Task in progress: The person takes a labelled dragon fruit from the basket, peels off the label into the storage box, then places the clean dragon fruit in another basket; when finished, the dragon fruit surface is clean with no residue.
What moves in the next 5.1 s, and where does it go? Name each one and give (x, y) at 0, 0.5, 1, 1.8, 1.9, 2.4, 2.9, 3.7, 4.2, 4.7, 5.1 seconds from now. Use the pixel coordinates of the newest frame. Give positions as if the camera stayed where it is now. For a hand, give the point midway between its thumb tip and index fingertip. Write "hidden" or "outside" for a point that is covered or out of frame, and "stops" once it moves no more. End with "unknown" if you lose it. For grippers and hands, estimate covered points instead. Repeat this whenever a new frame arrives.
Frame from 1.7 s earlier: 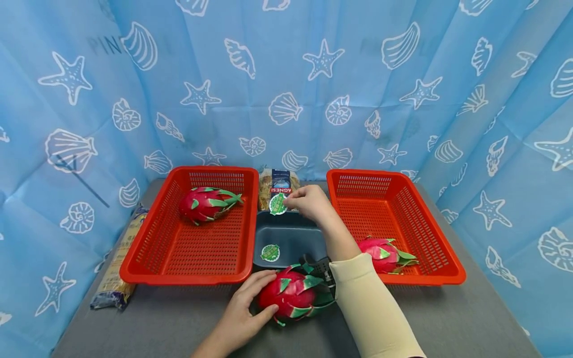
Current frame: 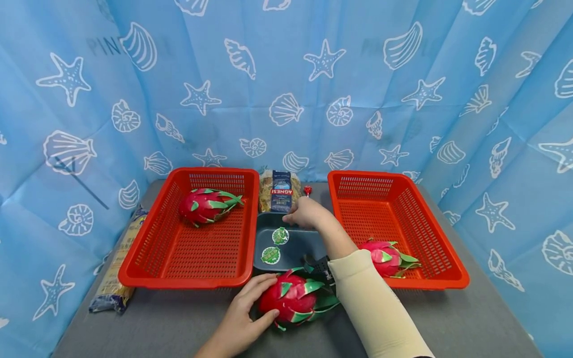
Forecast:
pink dragon fruit: (290, 299) (291, 299) (291, 301) (292, 303) (292, 303) (294, 305) (293, 307) (327, 238) (374, 203) (378, 215) (376, 224)
left hand: (286, 296) (288, 296) (288, 298) (292, 302) (293, 303) (294, 306) (291, 304) (319, 238) (370, 196) (380, 205) (380, 216)
right hand: (291, 222) (294, 207) (324, 227) (417, 219) (428, 221) (464, 233) (461, 251) (454, 253) stops

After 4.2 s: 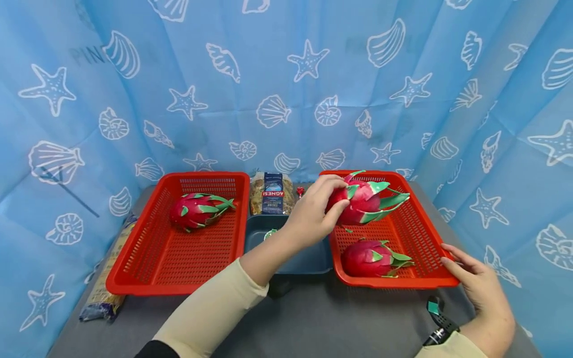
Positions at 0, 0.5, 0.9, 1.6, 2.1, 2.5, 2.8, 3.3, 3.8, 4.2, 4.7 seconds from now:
pink dragon fruit: (358, 202) (367, 214) (367, 224) (365, 224) (354, 224) stops
left hand: (355, 195) (370, 203) (370, 215) (367, 212) (353, 209) (315, 218) (261, 217) (167, 218) (112, 226) (120, 239) (131, 247)
right hand: (445, 250) (446, 251) (444, 250) (444, 247) (443, 247) (443, 246) (443, 244) (443, 245) (446, 245) (448, 240) (423, 224)

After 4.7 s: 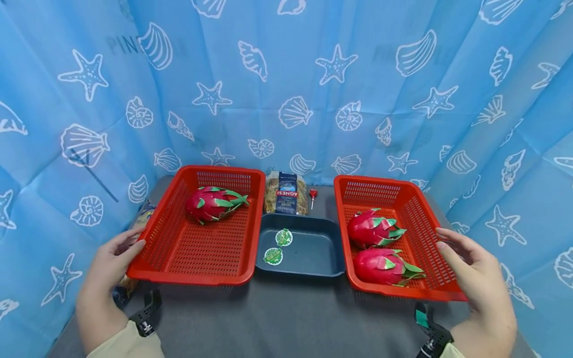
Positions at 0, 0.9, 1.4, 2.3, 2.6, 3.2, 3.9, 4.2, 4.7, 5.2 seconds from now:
pink dragon fruit: (213, 204) (213, 204) (213, 204) (213, 204) (209, 204) (208, 204) (196, 191) (202, 178) (253, 206) (289, 291)
right hand: (441, 236) (348, 198) (289, 167) (222, 180) (218, 192) (215, 193) (207, 174) (218, 157) (279, 178) (314, 266)

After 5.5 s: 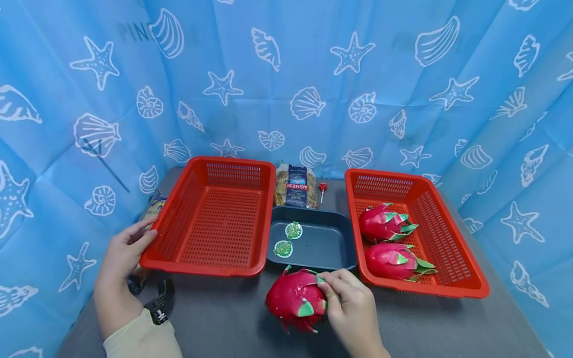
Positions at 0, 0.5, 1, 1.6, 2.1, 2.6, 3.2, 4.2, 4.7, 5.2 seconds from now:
pink dragon fruit: (298, 298) (294, 296) (295, 294) (300, 293) (303, 292) (305, 305) (304, 297) (307, 290) (305, 291) (295, 298)
round green label: hidden hidden hidden hidden hidden (328, 319) (329, 302) (333, 290) (338, 278) (312, 243)
left hand: (161, 223) (154, 221) (241, 253) (301, 295) (301, 295) (301, 291) (298, 276) (309, 287) (306, 288) (296, 291)
right hand: (323, 279) (313, 283) (313, 279) (315, 278) (340, 276) (346, 285) (337, 292) (345, 288) (350, 276) (324, 240)

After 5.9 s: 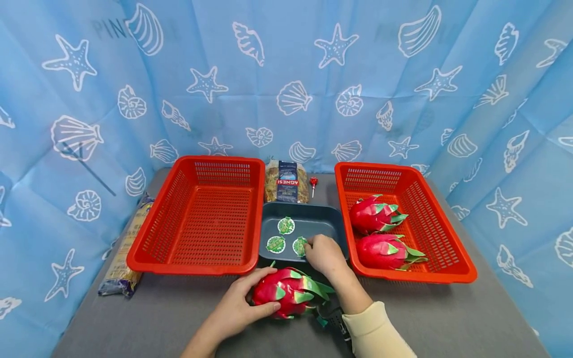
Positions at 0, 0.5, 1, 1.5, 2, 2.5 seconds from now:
right hand: (312, 250) (315, 242) (310, 243) (378, 214) (461, 213) (455, 237)

